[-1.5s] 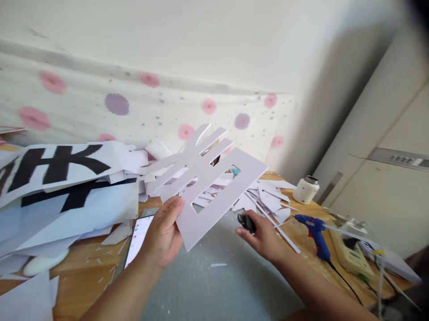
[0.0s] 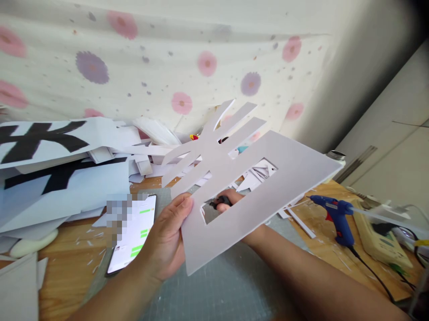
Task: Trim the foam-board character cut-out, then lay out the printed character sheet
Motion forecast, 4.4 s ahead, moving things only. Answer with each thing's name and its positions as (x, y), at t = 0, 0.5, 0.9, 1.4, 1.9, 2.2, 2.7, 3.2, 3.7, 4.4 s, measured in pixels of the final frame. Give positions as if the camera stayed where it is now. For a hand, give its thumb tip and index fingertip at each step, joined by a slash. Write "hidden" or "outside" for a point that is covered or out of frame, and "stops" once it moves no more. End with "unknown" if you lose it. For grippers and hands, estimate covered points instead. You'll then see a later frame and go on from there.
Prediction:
white foam-board character cut-out: (225, 169) (222, 170) (224, 167) (219, 166) (222, 168) (227, 171) (227, 172) (219, 167) (211, 162) (208, 163)
black utility knife: (220, 202) (220, 199) (226, 196) (218, 199) (216, 204) (214, 208) (217, 206) (213, 212) (216, 196) (221, 192)
left hand: (194, 198)/(198, 209) (197, 198)/(196, 218) (195, 199)/(194, 213) (197, 197)/(195, 217) (199, 200)/(195, 218) (197, 199)/(199, 206) (196, 198)/(194, 211) unknown

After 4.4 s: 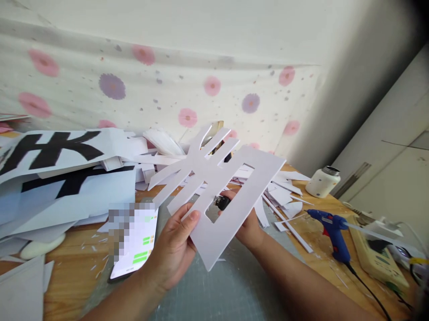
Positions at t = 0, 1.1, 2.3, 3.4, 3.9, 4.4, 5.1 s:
black utility knife: (222, 202) (227, 198) (229, 201) (230, 201) (233, 199) (235, 197) (243, 187)
right hand: (222, 209)/(221, 194) (226, 210)/(224, 192) (226, 210)/(225, 194) (229, 209)/(228, 192) (229, 208)/(229, 190) (234, 202)/(233, 186) (241, 196)/(240, 180)

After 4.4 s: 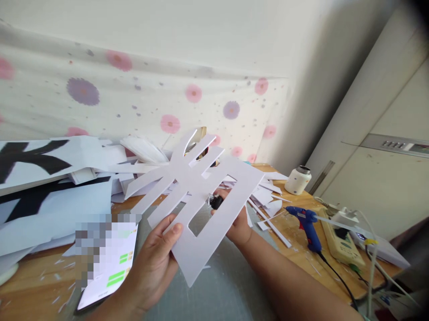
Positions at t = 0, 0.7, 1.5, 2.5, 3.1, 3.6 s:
white foam-board character cut-out: (193, 182) (193, 182) (167, 169) (191, 179) (195, 179) (198, 179)
black utility knife: (216, 202) (224, 192) (224, 197) (240, 202) (243, 198) (247, 194)
left hand: (187, 221)/(192, 210) (185, 222)/(190, 213) (174, 215)/(174, 215) (177, 214)/(174, 219) (156, 201)/(156, 201) (159, 201)/(157, 202)
right hand: (216, 208)/(214, 192) (223, 201)/(221, 186) (218, 197)/(215, 189) (225, 196)/(227, 193) (232, 191)/(235, 190) (236, 189)/(239, 188)

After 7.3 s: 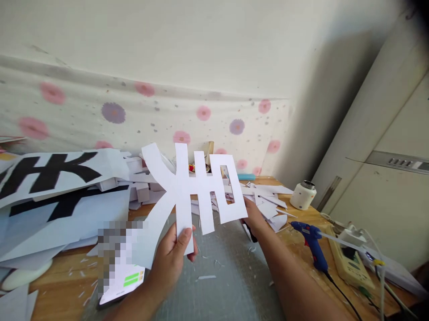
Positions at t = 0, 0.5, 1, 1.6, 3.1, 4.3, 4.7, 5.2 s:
white foam-board character cut-out: (196, 187) (196, 186) (242, 195) (211, 218) (227, 258) (262, 254) (232, 245) (215, 262)
black utility knife: (250, 232) (251, 212) (314, 249) (313, 271) outside outside outside outside
left hand: (191, 225)/(193, 231) (192, 224)/(196, 229) (201, 241)/(202, 233) (147, 302)/(167, 277) outside outside outside/(149, 297) outside
right hand: (232, 201)/(232, 202) (241, 199)/(242, 198) (305, 228)/(304, 224) (293, 243)/(287, 238) outside outside outside outside

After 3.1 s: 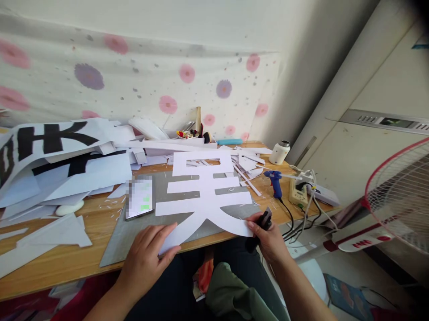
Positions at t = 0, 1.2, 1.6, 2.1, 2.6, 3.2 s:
white foam-board character cut-out: (207, 190) (227, 182) (212, 184) (201, 195) (195, 186) (198, 185)
black utility knife: (259, 230) (215, 242) (230, 234) (243, 232) (243, 221) (246, 222)
left hand: (175, 244)/(175, 226) (190, 253)/(206, 239) (142, 222)/(156, 210) (160, 249)/(167, 231) (163, 233)/(164, 220) (169, 231)/(168, 219)
right hand: (247, 222)/(249, 223) (193, 249)/(198, 223) (225, 238)/(221, 222) (234, 241)/(225, 230) (234, 228)/(227, 212) (234, 226)/(229, 212)

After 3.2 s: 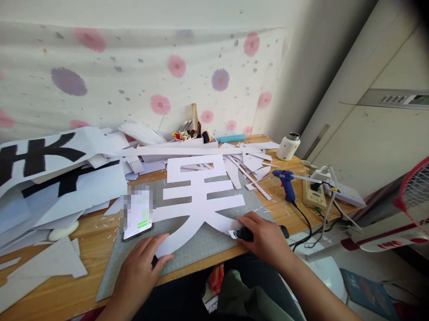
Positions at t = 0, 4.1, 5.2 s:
white foam-board character cut-out: (199, 193) (67, 145) (67, 145)
black utility knife: (256, 234) (297, 208) (261, 183)
paper sheet printed with a large black character: (37, 158) (243, 250) (220, 204)
left hand: (171, 252)/(169, 236) (169, 279)/(175, 260) unknown
right hand: (243, 238)/(236, 222) (278, 214)/(269, 200) (219, 168)/(220, 158)

